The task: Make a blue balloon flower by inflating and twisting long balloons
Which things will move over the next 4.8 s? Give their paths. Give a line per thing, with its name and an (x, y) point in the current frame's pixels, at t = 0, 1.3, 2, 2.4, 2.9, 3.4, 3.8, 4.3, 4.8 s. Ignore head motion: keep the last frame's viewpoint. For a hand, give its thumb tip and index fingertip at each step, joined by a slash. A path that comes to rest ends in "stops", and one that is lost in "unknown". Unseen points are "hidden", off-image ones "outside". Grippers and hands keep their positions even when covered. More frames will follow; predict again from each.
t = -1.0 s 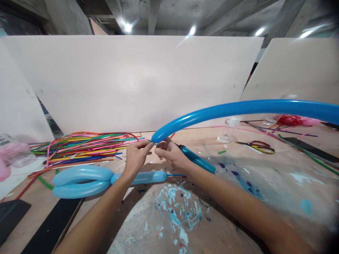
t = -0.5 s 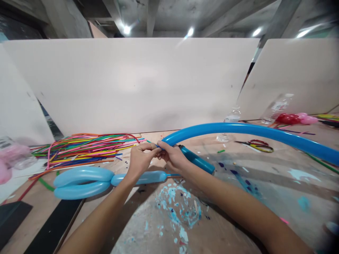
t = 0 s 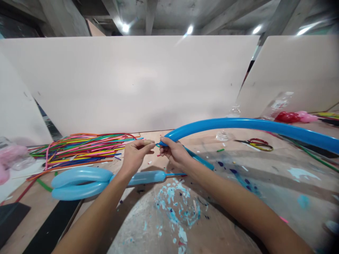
long dark blue balloon: (246, 124) (101, 100) (89, 149) (95, 154) (101, 164) (90, 179) (90, 171) (104, 153) (100, 158)
left hand: (156, 144)/(154, 145) (139, 147)/(148, 138) (151, 161)/(150, 149) (157, 163)/(153, 157) (157, 164)/(148, 165) (150, 153)/(144, 164) (147, 136)/(143, 146) (151, 135)/(145, 129) (150, 142)/(145, 138)
right hand: (159, 138)/(161, 144) (155, 164)/(153, 157) (163, 160)/(166, 156) (158, 162)/(161, 159) (156, 165)/(158, 160) (149, 159)/(150, 152) (151, 133)/(144, 132) (161, 112)/(164, 117) unknown

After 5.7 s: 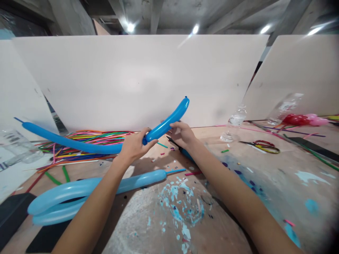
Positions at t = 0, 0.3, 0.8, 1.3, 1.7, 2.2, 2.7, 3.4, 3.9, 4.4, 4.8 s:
long dark blue balloon: (109, 149) (110, 145) (111, 138) (130, 130) (136, 125) (117, 130) (151, 135) (155, 146) (163, 129) (158, 133) (160, 124)
left hand: (157, 140)/(150, 131) (159, 145)/(154, 133) (164, 152)/(158, 135) (167, 168)/(164, 166) (132, 126)/(137, 117) (125, 128)/(134, 117) (141, 139)/(144, 122) (150, 170)/(158, 158) (153, 152)/(167, 151) (169, 141)/(168, 137) (155, 136)/(151, 123)
right hand: (169, 124)/(170, 121) (169, 121)/(171, 119) (167, 122)/(173, 117) (154, 138)/(147, 135) (152, 152)/(143, 141) (142, 167)/(131, 159) (157, 126)/(161, 134) (152, 149)/(156, 145) (166, 135)/(158, 120) (164, 118)/(165, 110) (154, 121)/(164, 125)

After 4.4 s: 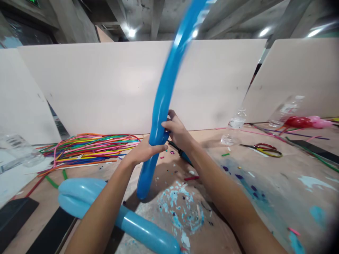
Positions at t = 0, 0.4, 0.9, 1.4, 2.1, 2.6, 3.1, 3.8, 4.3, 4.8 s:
long dark blue balloon: (156, 138) (159, 129) (162, 141) (157, 133) (158, 134) (163, 133) (160, 132) (160, 142) (156, 135) (154, 136)
left hand: (168, 146)/(167, 141) (154, 140)/(150, 127) (153, 159)/(175, 158) (154, 153)/(177, 152) (167, 152)/(170, 149) (178, 146)/(166, 133) (164, 147)/(154, 131) (155, 165)/(174, 160) (164, 159)/(169, 150) (150, 146)/(145, 128)
right hand: (162, 123)/(164, 115) (152, 127)/(163, 130) (156, 145)/(158, 138) (157, 135)/(150, 126) (164, 117)/(158, 119) (171, 116)/(163, 115) (155, 123)/(160, 119) (155, 146)/(155, 135) (155, 137)/(155, 124) (152, 135)/(159, 139)

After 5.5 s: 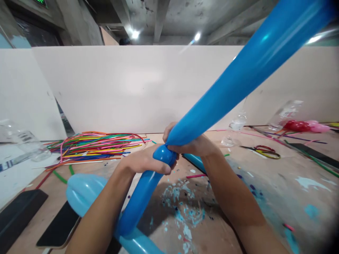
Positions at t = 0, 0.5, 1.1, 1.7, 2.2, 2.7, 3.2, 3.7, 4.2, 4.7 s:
long dark blue balloon: (169, 143) (165, 136) (161, 132) (169, 136) (157, 132) (153, 131) (153, 136) (159, 115) (168, 115) (180, 82)
left hand: (169, 174)/(175, 165) (167, 152)/(179, 152) (170, 149)/(171, 142) (178, 145)/(173, 129) (160, 125)/(168, 129) (158, 128)/(159, 124) (160, 148)/(167, 135) (157, 116)/(165, 109) (155, 112)/(160, 106) (176, 76)/(164, 41)
right hand: (168, 149)/(166, 140) (171, 139)/(159, 124) (165, 119)/(163, 114) (169, 120)/(170, 113) (162, 124)/(158, 121) (159, 134)/(160, 136) (162, 136)/(159, 135) (163, 114)/(164, 116) (163, 106)/(166, 116) (177, 58)/(189, 78)

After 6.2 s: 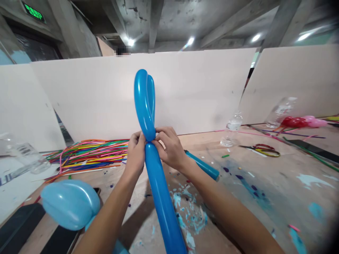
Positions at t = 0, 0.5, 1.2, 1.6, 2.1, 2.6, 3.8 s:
long dark blue balloon: (150, 143) (154, 151) (168, 131) (173, 130) (171, 131) (168, 134) (159, 143)
light blue twisted balloon: (89, 222) (89, 222) (89, 222) (89, 222) (89, 222) (148, 172) (159, 179)
left hand: (147, 131)/(148, 133) (161, 142)/(162, 138) (100, 223)/(103, 203) (85, 211)/(77, 195) (91, 209)/(83, 193) (148, 171)/(151, 165) (164, 137)/(161, 138)
right hand: (155, 140)/(155, 143) (157, 141)/(154, 144) (172, 125)/(171, 127) (178, 123)/(177, 126) (176, 125)/(175, 128) (171, 128)/(171, 131) (164, 137)/(164, 138)

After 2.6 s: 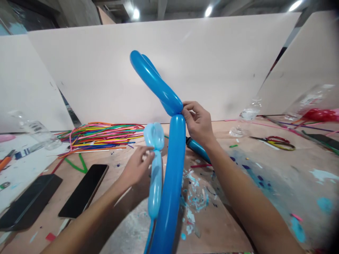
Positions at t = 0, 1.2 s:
long dark blue balloon: (178, 117) (167, 126)
light blue twisted balloon: (157, 153) (165, 162)
left hand: (155, 154)/(157, 148) (173, 120)/(170, 122)
right hand: (183, 110)/(182, 114) (173, 120)/(172, 122)

